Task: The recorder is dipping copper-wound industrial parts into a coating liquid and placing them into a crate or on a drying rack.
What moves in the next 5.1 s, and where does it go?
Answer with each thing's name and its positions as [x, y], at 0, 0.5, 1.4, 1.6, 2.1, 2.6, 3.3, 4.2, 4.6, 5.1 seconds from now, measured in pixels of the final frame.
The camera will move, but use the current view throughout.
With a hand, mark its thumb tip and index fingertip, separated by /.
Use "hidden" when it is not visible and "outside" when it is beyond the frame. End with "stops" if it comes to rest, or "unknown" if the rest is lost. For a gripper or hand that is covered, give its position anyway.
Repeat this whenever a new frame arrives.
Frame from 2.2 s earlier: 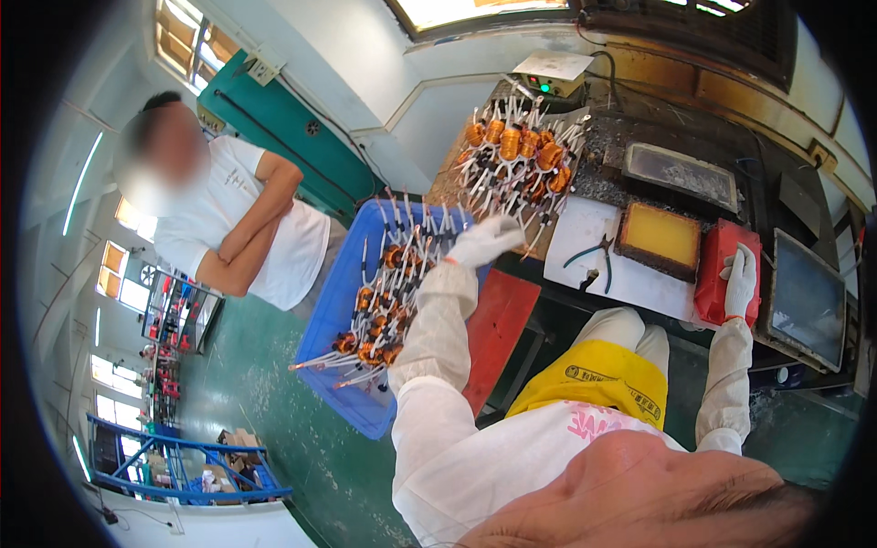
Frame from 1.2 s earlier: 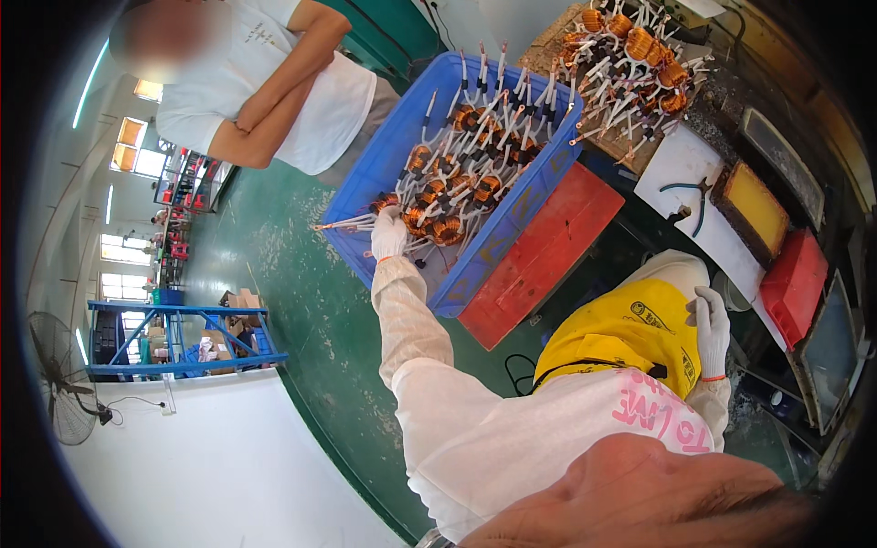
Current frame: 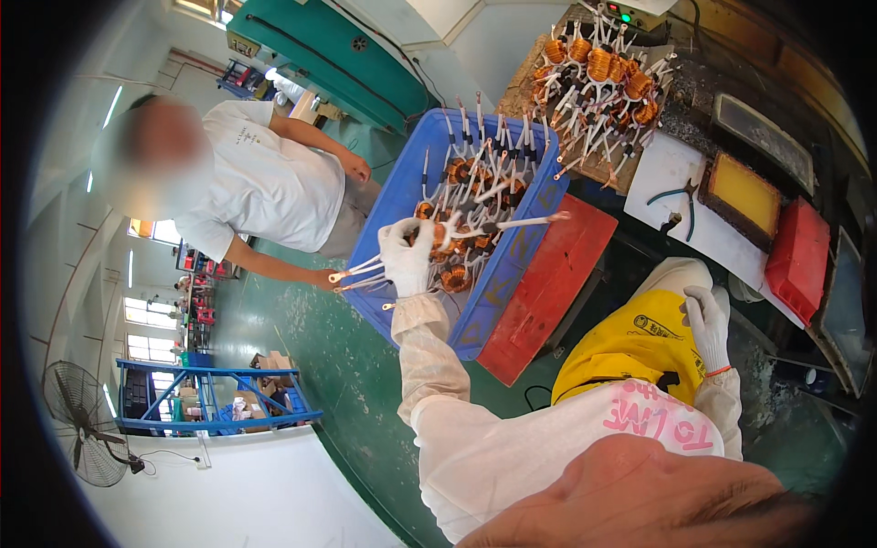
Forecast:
copper-wound toroidal coil with white leads: [432, 236] [491, 239] [494, 221] [596, 233] [663, 286] [647, 277] [646, 281] [641, 267] [708, 275] [755, 280]
left hand: [426, 224]/[416, 223] [498, 225]/[482, 224] [492, 196]/[475, 194] [602, 214]/[584, 196] [655, 249]/[645, 228] [648, 259]/[634, 231] [642, 252]/[629, 229] [646, 243]/[632, 219] [694, 245]/[691, 203] [655, 246]/[662, 231]
right hand: [693, 302]/[689, 293] [675, 291]/[670, 281] [686, 292]/[681, 280] [692, 280]/[696, 221] [782, 268]/[733, 231] [769, 240]/[748, 239] [802, 250]/[782, 245] [738, 284]/[726, 247] [694, 293]/[702, 266] [747, 293]/[749, 265]

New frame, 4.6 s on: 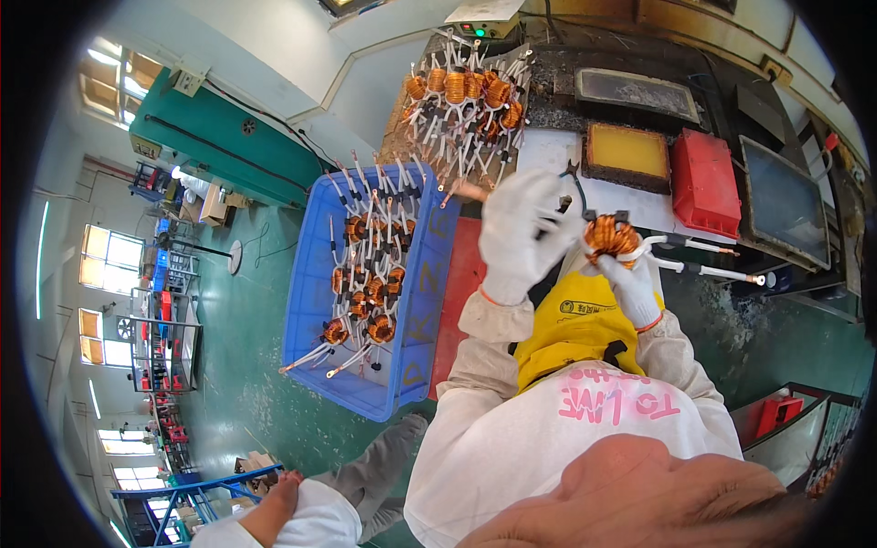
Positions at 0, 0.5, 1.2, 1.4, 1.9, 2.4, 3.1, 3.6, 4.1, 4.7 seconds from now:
copper-wound toroidal coil with white leads: [610, 240] [657, 224] [649, 230] [637, 233] [643, 233] [656, 230] [676, 211] [652, 243] [688, 232] [702, 234]
left hand: [569, 218]/[551, 183] [542, 235]/[546, 219] [541, 227]/[549, 216] [592, 246]/[598, 234] [593, 230]/[600, 213] [563, 216]/[574, 205] [623, 288]/[626, 310] [612, 235]/[609, 219] [573, 224]/[579, 215] [519, 206]/[549, 210]
right hand: [599, 261]/[598, 234] [650, 239]/[645, 213] [642, 246]/[638, 219] [626, 255]/[626, 224] [628, 258]/[624, 232] [649, 247]/[640, 226] [659, 230]/[655, 204] [642, 264]/[637, 233] [686, 245]/[684, 218] [691, 249]/[702, 221]

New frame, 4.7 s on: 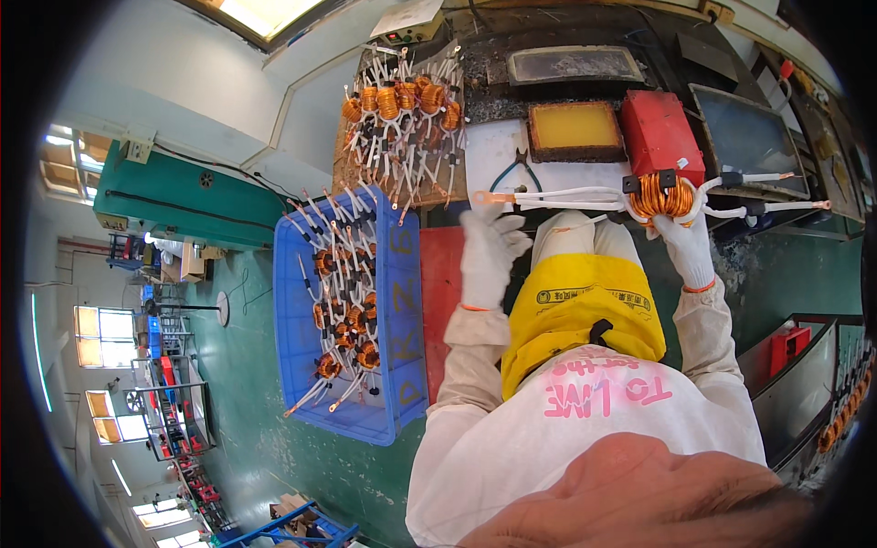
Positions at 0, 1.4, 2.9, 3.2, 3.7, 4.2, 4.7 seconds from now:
copper-wound toroidal coil with white leads: [662, 197] [657, 119] [656, 124] [661, 119] [651, 88] stops
left hand: [466, 212]/[500, 207] [472, 269]/[443, 260] unknown
right hand: [654, 216]/[660, 184] [652, 128]/[653, 121] [653, 131]/[654, 124] [654, 126]/[656, 119] [648, 87]/[653, 95] [642, 85]/[652, 96] [639, 83]/[650, 93]

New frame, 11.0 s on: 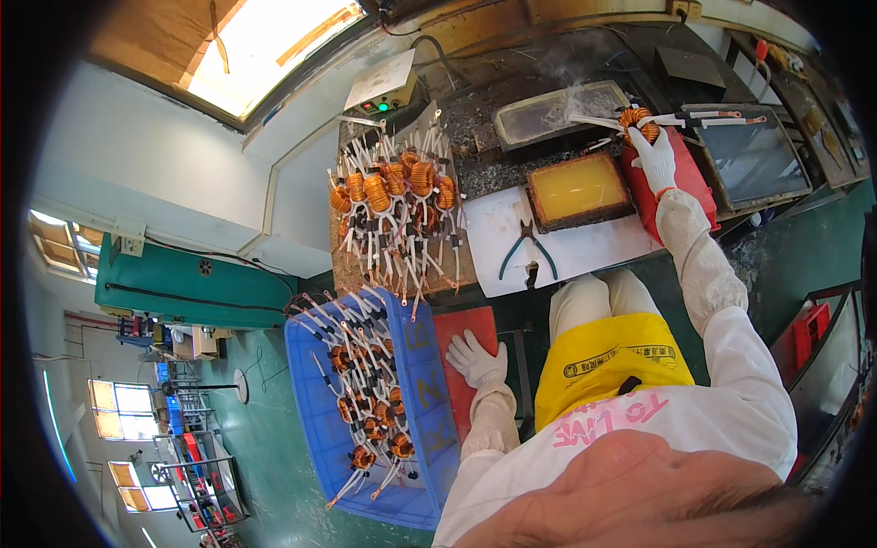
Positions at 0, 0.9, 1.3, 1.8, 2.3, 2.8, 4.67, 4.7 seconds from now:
copper-wound toroidal coil with white leads: [639, 126] [639, 125] [637, 125] [633, 115] [622, 109] [632, 113] [655, 100] [652, 98]
right hand: [632, 130]/[646, 129] [631, 129]/[646, 129] [631, 130]/[646, 128] [626, 125]/[641, 117] [620, 125]/[636, 113] [624, 120]/[638, 106] [643, 110]/[654, 99] [644, 109]/[652, 97]

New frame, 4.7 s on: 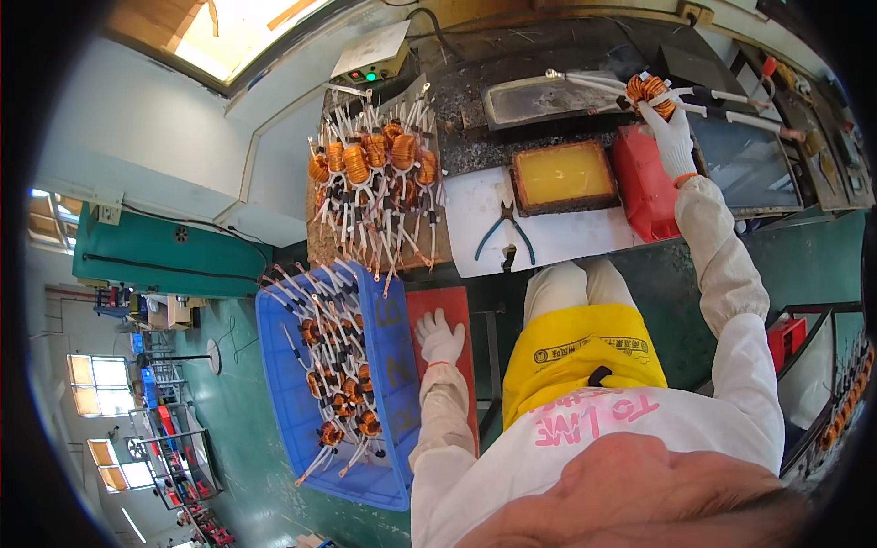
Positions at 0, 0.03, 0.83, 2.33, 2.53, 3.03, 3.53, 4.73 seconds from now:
copper-wound toroidal coil with white leads: [650, 96] [646, 94] [637, 100] [637, 100] [636, 100] [634, 99] [648, 99] [635, 70]
right hand: [636, 105]/[648, 95] [637, 103]/[646, 93] [629, 103]/[642, 97] [629, 105]/[642, 98] [627, 105]/[640, 99] [625, 103]/[639, 98] [638, 104]/[650, 98] [628, 80]/[636, 65]

